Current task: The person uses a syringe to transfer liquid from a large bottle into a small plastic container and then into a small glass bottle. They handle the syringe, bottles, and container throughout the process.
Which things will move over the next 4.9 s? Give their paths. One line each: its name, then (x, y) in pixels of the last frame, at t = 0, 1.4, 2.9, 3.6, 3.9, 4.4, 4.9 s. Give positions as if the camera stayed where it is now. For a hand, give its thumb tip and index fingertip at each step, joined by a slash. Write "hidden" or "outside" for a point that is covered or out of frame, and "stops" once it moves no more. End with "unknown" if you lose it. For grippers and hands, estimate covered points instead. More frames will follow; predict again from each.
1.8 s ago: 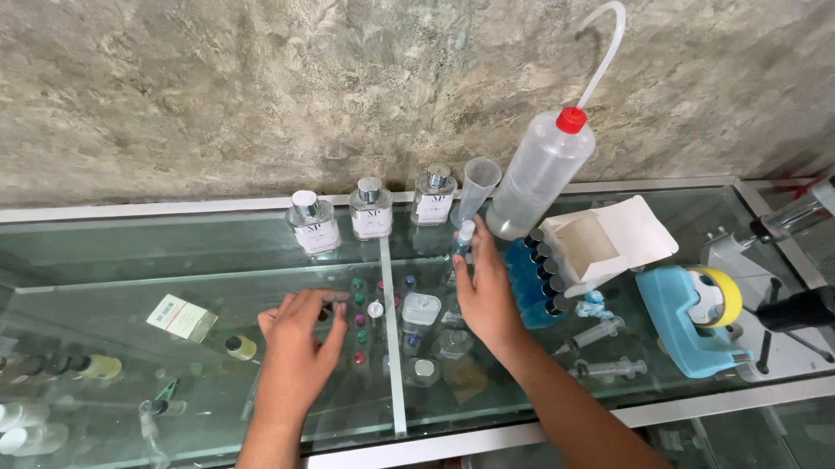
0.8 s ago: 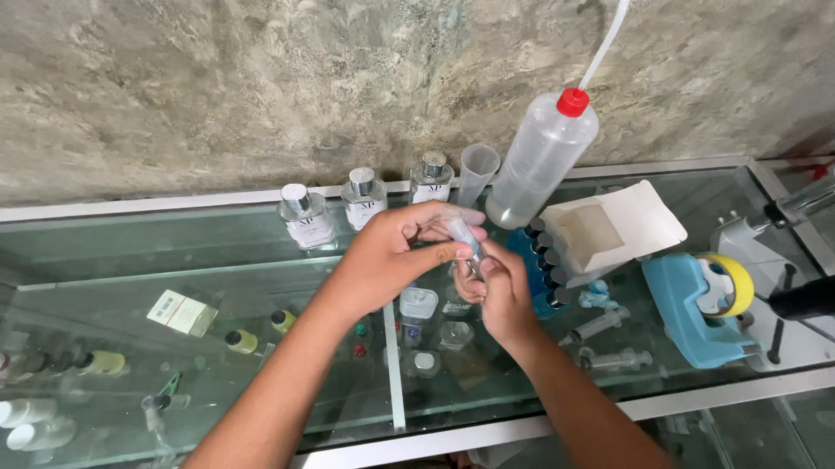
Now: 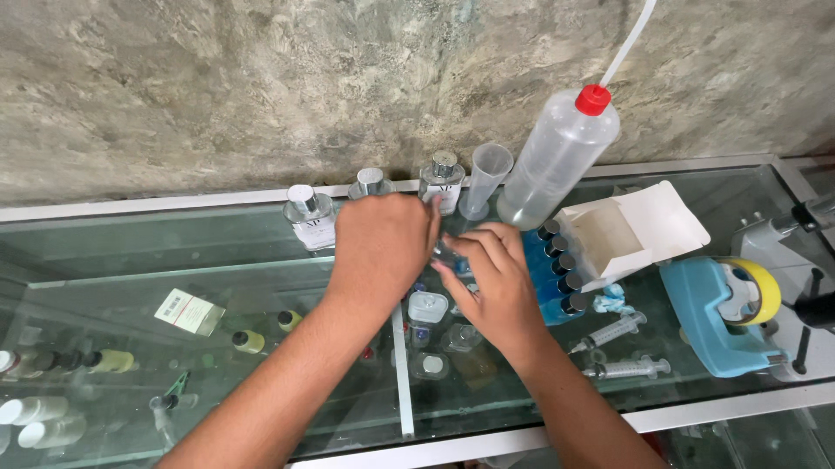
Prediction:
slim clear glass vial: (450, 258) (457, 258) (449, 238) (420, 252) (430, 240) (422, 252) (406, 240)
clear plastic syringe with long needle: (629, 370) (626, 368) (657, 196) (597, 205) (510, 205) (489, 206) (583, 226)
left hand: (431, 215)/(410, 238) (389, 270)/(398, 252) (458, 248)/(456, 230) (438, 270)/(436, 238) (427, 259)/(446, 228) (414, 267)/(435, 240) (405, 256)/(419, 225)
right hand: (439, 261)/(445, 242) (609, 376)/(595, 356) (694, 196)/(658, 169) (661, 202)/(638, 191) (558, 191)/(537, 185) (524, 188)/(508, 194) (622, 218)/(593, 205)

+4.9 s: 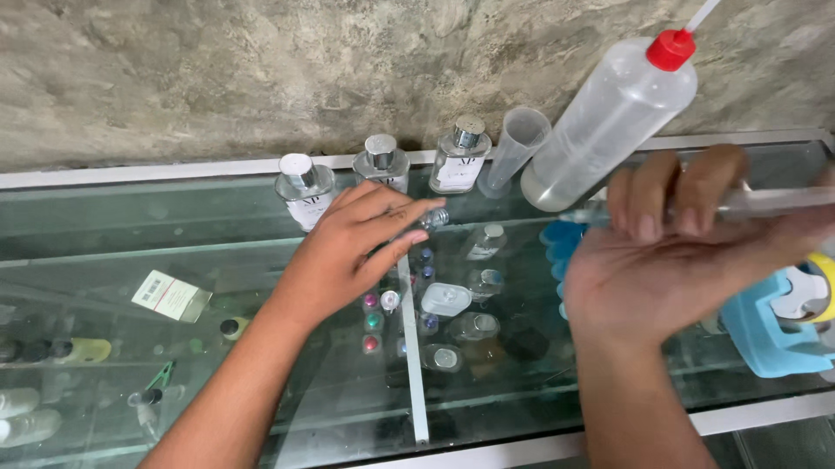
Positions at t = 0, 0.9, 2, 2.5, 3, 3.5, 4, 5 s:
slim clear glass vial: (427, 220) (417, 218) (439, 239) (462, 261) (422, 226) (417, 225) (422, 234) (440, 261)
clear plastic syringe with long needle: (705, 208) (595, 244) (608, 198) (596, 213) (644, 220) (602, 240) (671, 211) (618, 206)
left hand: (424, 240)/(442, 202) (421, 232)/(436, 194) (429, 245)/(460, 207) (451, 273)/(484, 240) (408, 225)/(439, 220) (404, 224)/(437, 215) (409, 233)/(450, 223) (427, 262)/(458, 241)
right hand: (763, 198)/(692, 179) (668, 224)/(578, 231) (671, 190)/(638, 184) (685, 196)/(607, 168) (763, 208)/(665, 207) (685, 210)/(609, 231) (762, 219)/(735, 194) (711, 194)/(665, 179)

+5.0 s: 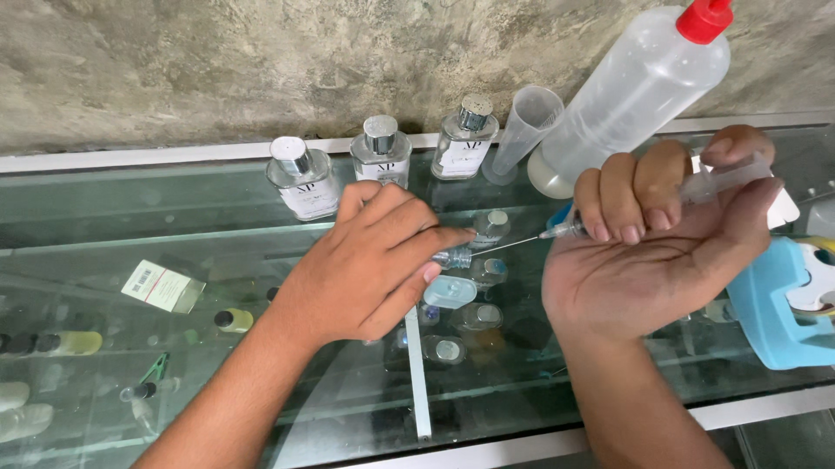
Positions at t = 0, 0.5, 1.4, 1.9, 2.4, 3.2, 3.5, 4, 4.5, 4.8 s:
slim clear glass vial: (447, 258) (433, 231) (424, 209) (449, 225) (454, 225) (449, 216) (448, 215) (440, 214) (414, 206) (402, 197)
clear plastic syringe with long needle: (652, 201) (704, 224) (685, 219) (702, 199) (647, 183) (715, 205) (658, 217) (722, 225) (753, 384) (675, 380)
left hand: (433, 259)/(466, 235) (416, 238)/(452, 213) (428, 226)/(436, 193) (444, 241)/(463, 210) (444, 234)/(464, 208) (438, 226)/(454, 192) (435, 222)/(449, 190) (434, 222)/(442, 187) (426, 227)/(423, 185) (407, 212)/(405, 178)
right hand: (768, 190)/(710, 171) outside/(764, 177) (774, 206)/(725, 201) (797, 204)/(758, 178) (720, 172)/(696, 167) outside/(771, 149) (803, 213)/(663, 203) (826, 212)/(765, 207) (833, 386)/(802, 368) (718, 384)/(697, 370)

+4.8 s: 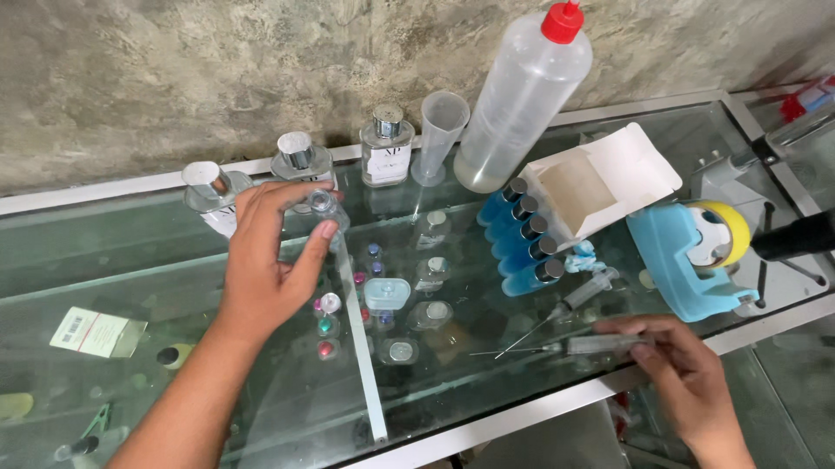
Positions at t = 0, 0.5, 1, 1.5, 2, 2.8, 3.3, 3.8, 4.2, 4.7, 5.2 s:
slim clear glass vial: (322, 207) (305, 206) (267, 220) (281, 224) (320, 227) (326, 239) (332, 238) (319, 239) (332, 240) (338, 233) (339, 229)
translucent white spray cap: (327, 238) (327, 238) (327, 238) (346, 216) (406, 169) (364, 212) (368, 214) (359, 216) (375, 225) (382, 224) (388, 220)
clear plastic syringe with long needle: (604, 344) (569, 343) (543, 347) stops
left hand: (329, 221)/(323, 189) (303, 224)/(314, 179) (254, 244)/(277, 189) (266, 241)/(295, 183) (330, 239)/(331, 195) (346, 253)/(343, 214) (353, 254)/(346, 209) (354, 248)/(341, 206) (356, 241)/(345, 211) (349, 237)/(340, 227) (348, 232)/(341, 219)
right hand: (639, 342)/(621, 332) (586, 376)/(581, 338) (361, 258)/(328, 224) (362, 239)/(355, 211) (395, 189)/(386, 150) (358, 238)/(369, 195) (389, 216)/(383, 191) (376, 232)/(375, 201) (373, 225)/(391, 215) (367, 228)/(380, 212) (371, 221)/(385, 214)

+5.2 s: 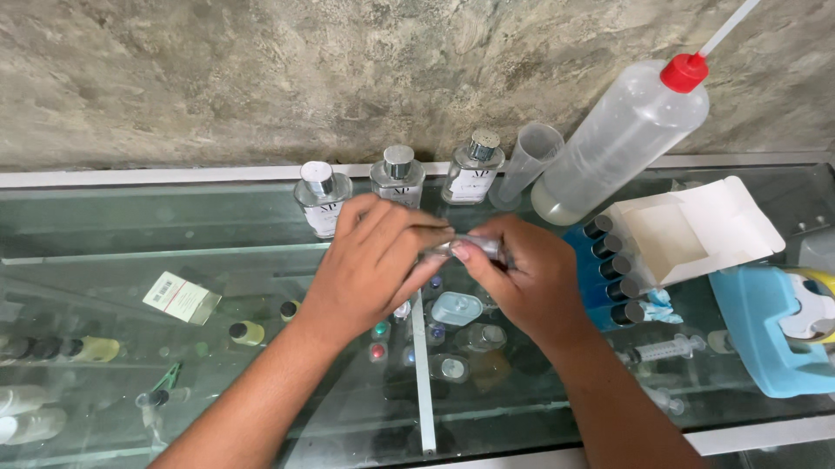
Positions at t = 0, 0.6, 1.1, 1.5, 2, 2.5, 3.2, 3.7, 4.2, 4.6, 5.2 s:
slim clear glass vial: (438, 248) (455, 243) (531, 226) stops
translucent white spray cap: (479, 245) (499, 247) (554, 215) stops
clear plastic syringe with long needle: (654, 396) (654, 396) (654, 396) (654, 396) (649, 405) (694, 426) hidden (725, 289) (663, 234) (586, 207) (563, 201)
small frosted squarish bottle: (457, 309) (457, 309) (457, 309) (457, 309) (457, 309) (457, 309) (457, 309) (453, 317) (485, 315) (481, 322) (476, 323)
left hand: (449, 252)/(442, 239) (448, 251)/(459, 217) (430, 250)/(444, 199) (425, 264)/(440, 208) (394, 263)/(438, 241) (410, 335)/(396, 298) (442, 380)/(415, 314) (467, 337)/(460, 310) (497, 331)/(491, 307) (491, 329)/(484, 310) (487, 328)/(482, 313)
right hand: (462, 243)/(474, 238) (486, 228)/(486, 261) (540, 227)/(564, 234) (599, 267)/(605, 240) (660, 434)/(652, 394) (708, 430)/(698, 394) (820, 206)/(719, 229) (626, 197)/(595, 207) (606, 170)/(586, 168) (585, 164)/(550, 151) (577, 174)/(528, 163)

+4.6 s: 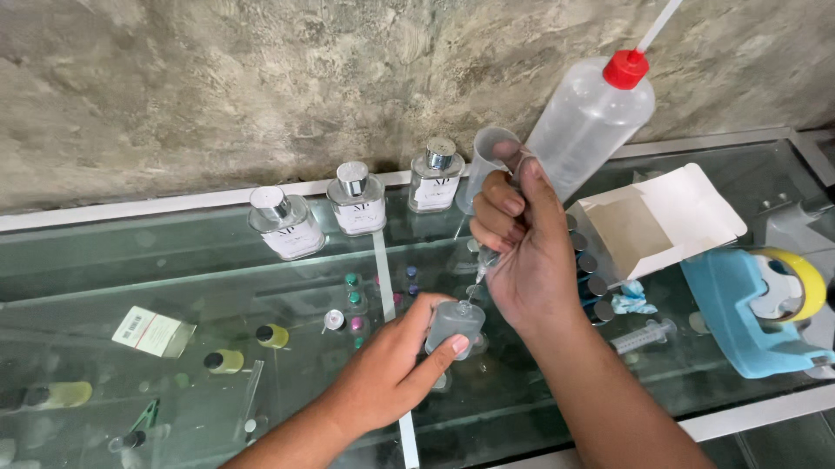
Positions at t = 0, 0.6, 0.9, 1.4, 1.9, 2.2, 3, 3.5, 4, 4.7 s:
clear plastic syringe with long needle: (504, 224) (488, 221) (488, 241) (505, 239) (513, 232) (514, 236) (542, 237) (515, 226) (525, 225) (523, 230)
small frosted squarish bottle: (454, 327) (449, 328) (451, 333) (453, 335) (454, 334) (458, 339) (462, 350) (459, 342) stops
left hand: (459, 336)/(455, 315) (455, 335)/(452, 319) (458, 341)/(455, 324) (461, 341)/(459, 327) (459, 340)/(459, 324) (463, 346)/(460, 327) (467, 358)/(465, 332) (461, 345)/(463, 326) stops
right hand: (531, 165)/(498, 153) (524, 176)/(477, 167) (519, 171)/(489, 169) (537, 163)/(498, 151) (553, 166)/(529, 150) (554, 158)/(535, 148) (617, 149)/(584, 145) (573, 161)/(551, 96) (586, 158)/(582, 121) (605, 163)/(568, 158)

